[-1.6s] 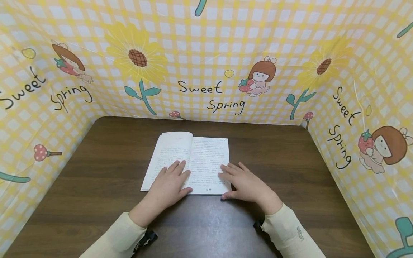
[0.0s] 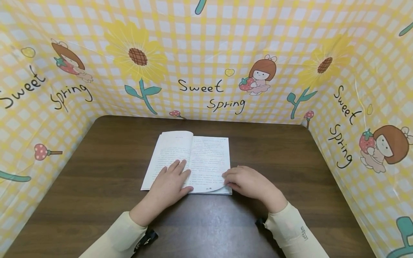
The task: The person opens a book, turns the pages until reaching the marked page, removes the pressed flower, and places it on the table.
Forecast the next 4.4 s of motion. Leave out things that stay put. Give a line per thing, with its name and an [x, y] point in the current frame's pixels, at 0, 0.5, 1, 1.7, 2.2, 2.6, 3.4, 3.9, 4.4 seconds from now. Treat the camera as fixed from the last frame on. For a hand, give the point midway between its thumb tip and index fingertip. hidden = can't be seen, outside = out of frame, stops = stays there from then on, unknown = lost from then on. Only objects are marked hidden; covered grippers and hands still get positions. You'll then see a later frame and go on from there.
left hand: [185, 179] [186, 182] [185, 180] [185, 170] [184, 172] [182, 169] [181, 173] [182, 175] unknown
right hand: [221, 184] [220, 180] [224, 172] [226, 172] [226, 173] [226, 173] [217, 181] [217, 183] [221, 181]

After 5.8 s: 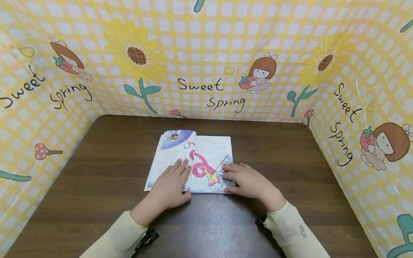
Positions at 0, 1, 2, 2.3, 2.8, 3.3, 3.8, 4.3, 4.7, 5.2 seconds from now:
left hand: [185, 178] [189, 178] [185, 166] [185, 167] [189, 171] [189, 176] stops
right hand: [217, 182] [216, 177] [218, 163] [219, 164] [218, 166] [217, 168] [217, 169] [215, 174] [215, 180] [216, 182]

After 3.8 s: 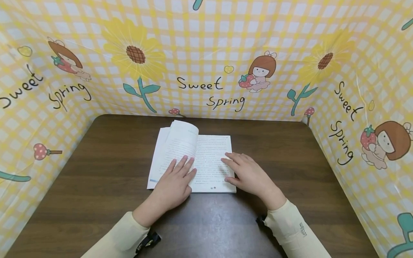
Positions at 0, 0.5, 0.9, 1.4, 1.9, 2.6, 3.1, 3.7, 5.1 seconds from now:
right hand: [217, 168] [215, 174] [215, 179] [215, 181] [215, 181] [221, 182] [223, 179] [222, 171] [224, 168]

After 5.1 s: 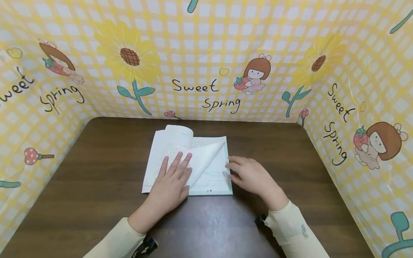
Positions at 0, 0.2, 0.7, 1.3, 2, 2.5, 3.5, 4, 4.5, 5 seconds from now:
right hand: [220, 170] [220, 171] [220, 173] [217, 174] [210, 184] [211, 185] [219, 181] [217, 176] [222, 164] [222, 167]

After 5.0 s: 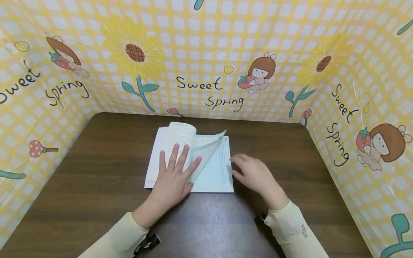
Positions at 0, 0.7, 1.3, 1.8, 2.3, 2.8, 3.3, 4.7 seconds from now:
right hand: [224, 165] [221, 170] [217, 174] [212, 176] [210, 181] [211, 181] [211, 182] [219, 184]

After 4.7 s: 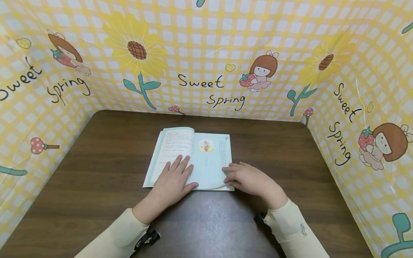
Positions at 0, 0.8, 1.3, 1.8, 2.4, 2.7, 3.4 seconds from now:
right hand: [220, 183] [223, 176] [227, 168] [227, 169] [222, 172] stops

